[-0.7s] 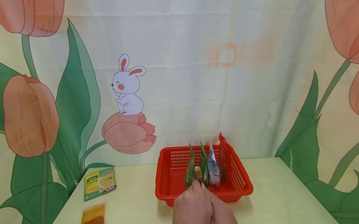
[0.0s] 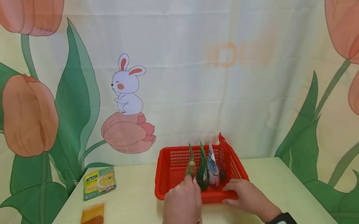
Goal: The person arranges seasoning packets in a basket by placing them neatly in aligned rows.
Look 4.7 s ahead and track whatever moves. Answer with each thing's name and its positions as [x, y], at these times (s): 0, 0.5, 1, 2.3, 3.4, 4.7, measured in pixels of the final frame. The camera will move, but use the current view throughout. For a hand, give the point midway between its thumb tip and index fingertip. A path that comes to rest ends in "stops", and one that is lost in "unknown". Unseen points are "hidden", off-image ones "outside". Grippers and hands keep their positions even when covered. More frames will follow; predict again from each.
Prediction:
red sauce pouch with gold cap: [191, 177] [194, 185] hidden [182, 169] [181, 164] [181, 164]
left hand: [189, 176] [186, 167] [180, 151] [175, 153] [147, 147] [97, 181]

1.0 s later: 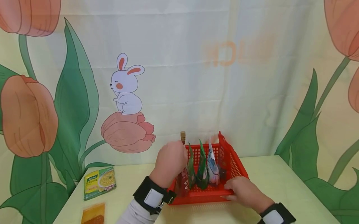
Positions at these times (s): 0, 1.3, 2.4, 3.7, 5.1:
yellow-green corn soup packet: [99, 182] [99, 182] [99, 182] [100, 180] [134, 163]
left hand: [180, 150] [175, 152] [147, 147] [97, 181] [130, 164]

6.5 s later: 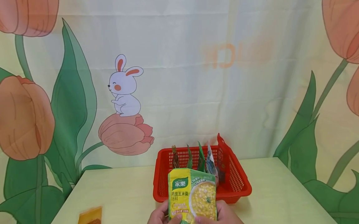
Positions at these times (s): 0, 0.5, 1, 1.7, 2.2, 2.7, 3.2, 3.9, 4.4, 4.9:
yellow-green corn soup packet: [192, 196] [196, 189] [195, 174] [190, 167] [182, 166] [172, 175] [167, 176] [166, 164] [169, 167] [171, 166]
left hand: [180, 195] [180, 185] [190, 175] [189, 174] [182, 169] [170, 171] [165, 168] [166, 150] [166, 156] [168, 161]
right hand: [188, 198] [190, 188] [188, 182] [182, 189] [180, 190] [201, 189] [209, 190] stops

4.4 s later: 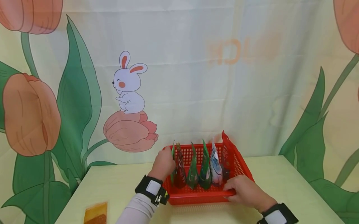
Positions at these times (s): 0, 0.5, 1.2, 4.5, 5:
clear bag of orange spice: [96, 215] [96, 215] [96, 215] hidden [183, 198]
right hand: [214, 188] [214, 188] [214, 188] [211, 186] [198, 189]

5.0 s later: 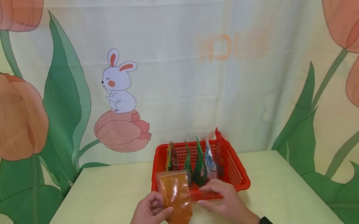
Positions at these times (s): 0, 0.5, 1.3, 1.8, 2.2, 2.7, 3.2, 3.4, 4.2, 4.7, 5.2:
clear bag of orange spice: [176, 197] [188, 199] [188, 175] [183, 170] [182, 169] [170, 164] [163, 160] [162, 156] [165, 162] stops
left hand: [168, 193] [178, 194] [183, 174] [183, 176] [180, 174] [170, 170] [165, 165] [162, 155] [161, 146] [163, 153] [164, 153]
right hand: [192, 186] [185, 197] [184, 191] [179, 193] [176, 196] [198, 187] [210, 186] stops

